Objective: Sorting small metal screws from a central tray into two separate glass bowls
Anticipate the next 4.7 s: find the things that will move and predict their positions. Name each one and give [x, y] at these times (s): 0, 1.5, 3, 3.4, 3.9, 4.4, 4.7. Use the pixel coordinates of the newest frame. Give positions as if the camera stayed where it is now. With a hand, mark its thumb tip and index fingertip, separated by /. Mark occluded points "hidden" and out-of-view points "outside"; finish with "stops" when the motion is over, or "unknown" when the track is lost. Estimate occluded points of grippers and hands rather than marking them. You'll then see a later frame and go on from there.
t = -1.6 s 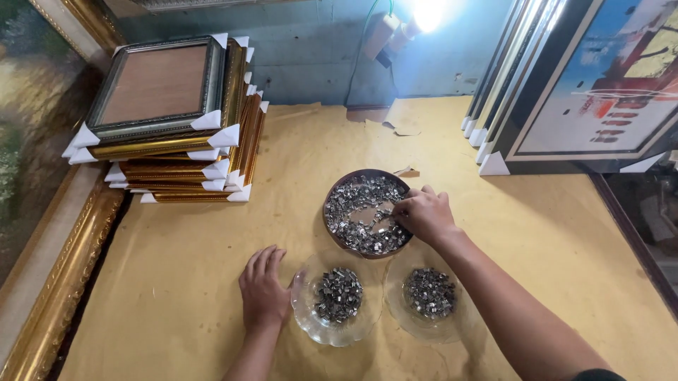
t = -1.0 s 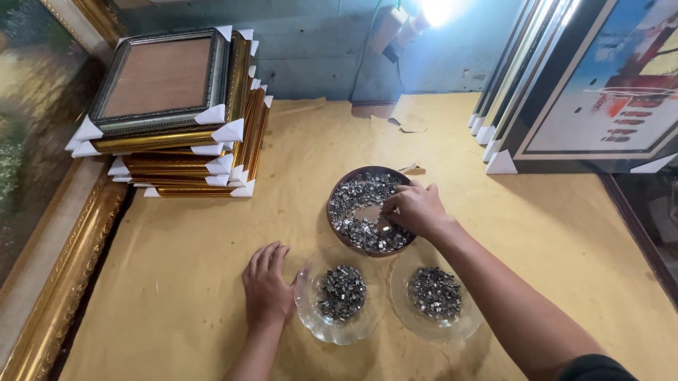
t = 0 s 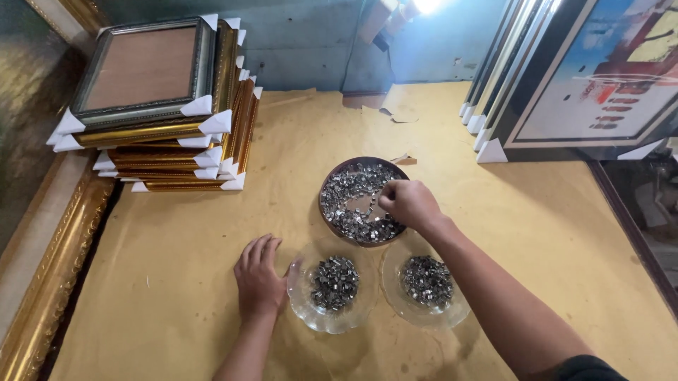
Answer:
right hand: [378, 199]/[378, 203] [378, 202]/[375, 197] [375, 194]/[380, 193] [369, 202]/[365, 197] [359, 186]/[356, 184] [353, 187]/[355, 187] [353, 198]/[351, 201]

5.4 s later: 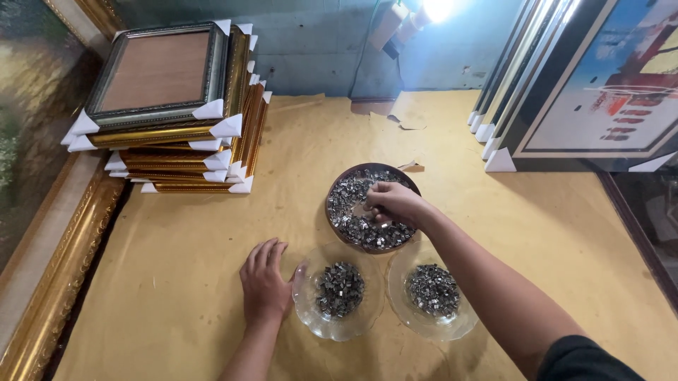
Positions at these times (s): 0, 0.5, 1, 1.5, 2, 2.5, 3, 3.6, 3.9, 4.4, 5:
small metal screws: [372, 210] [387, 206] [402, 202] [447, 246] hidden hidden hidden hidden hidden hidden hidden
right hand: [365, 204]/[370, 200] [349, 212]/[363, 215] [408, 206]/[406, 200] [474, 246]/[447, 244] [384, 203]/[392, 185] [360, 206]/[349, 200] [384, 209]/[391, 209] [382, 191]/[386, 192] [378, 190]/[376, 189] [376, 183]/[378, 189] [392, 205]/[388, 200]

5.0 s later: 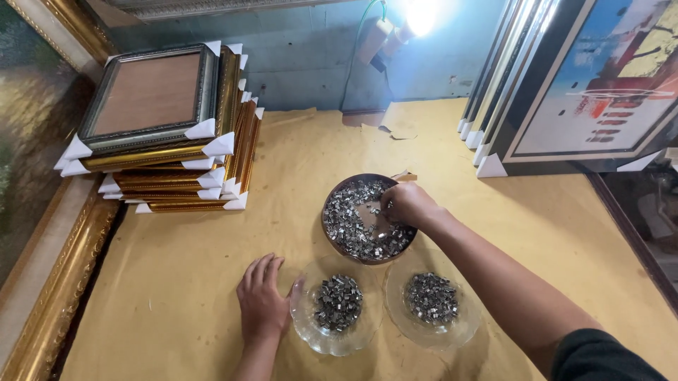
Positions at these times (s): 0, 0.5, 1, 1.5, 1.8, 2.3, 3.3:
small metal screws: hidden hidden hidden [379, 209] [376, 206] [379, 222] [385, 268]
left hand: [304, 277]/[283, 260] [303, 277]/[283, 260] [304, 277]/[283, 260] [304, 277]/[283, 260] [303, 278]/[283, 261] [302, 280]/[281, 262] [285, 276]/[279, 265]
right hand: [386, 215]/[382, 210] [394, 205]/[386, 207] [381, 207]/[380, 211] [381, 212]/[389, 204] [377, 206]/[374, 206] [358, 207]/[370, 214] [387, 270]/[384, 272]

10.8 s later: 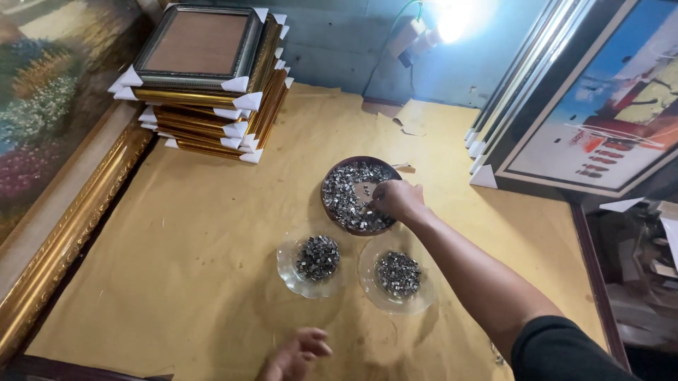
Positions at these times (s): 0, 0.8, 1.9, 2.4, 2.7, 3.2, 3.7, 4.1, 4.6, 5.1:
small metal screws: hidden hidden [360, 208] [341, 231] [345, 242] [344, 244] [319, 249] [318, 244] hidden hidden
left hand: [289, 347]/[309, 325] [273, 231]/[271, 225] [271, 230]/[264, 222] stops
right hand: [368, 202]/[373, 198] [376, 196]/[375, 194] [362, 208]/[364, 203] [347, 244]/[346, 229] [348, 249]/[349, 236] [345, 251]/[346, 243] [314, 255]/[320, 244] [316, 246]/[321, 248] [327, 252]/[321, 227] [372, 206]/[371, 197]

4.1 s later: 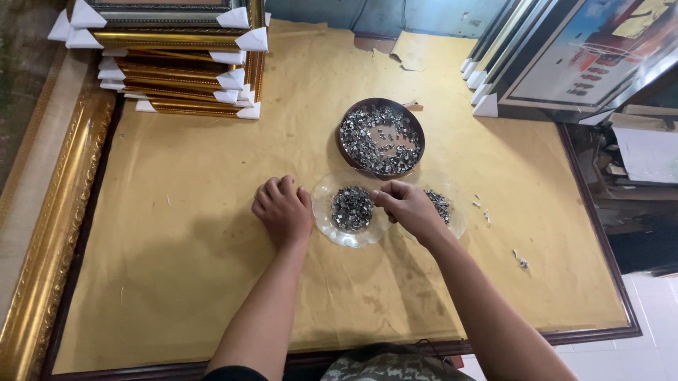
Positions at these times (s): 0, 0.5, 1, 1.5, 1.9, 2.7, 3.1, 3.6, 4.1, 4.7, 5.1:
small metal screws: hidden hidden hidden hidden [382, 137] [394, 200] [410, 186] hidden hidden hidden hidden
right hand: [373, 197]/[374, 198] [375, 202]/[361, 178] [395, 151]/[392, 142] [384, 151]/[383, 150] [382, 140]/[382, 135] [395, 204]/[392, 198] [411, 191]/[408, 185] [386, 153]/[383, 146] [399, 123]/[398, 126] [389, 127]/[392, 133] [429, 127]/[420, 133]

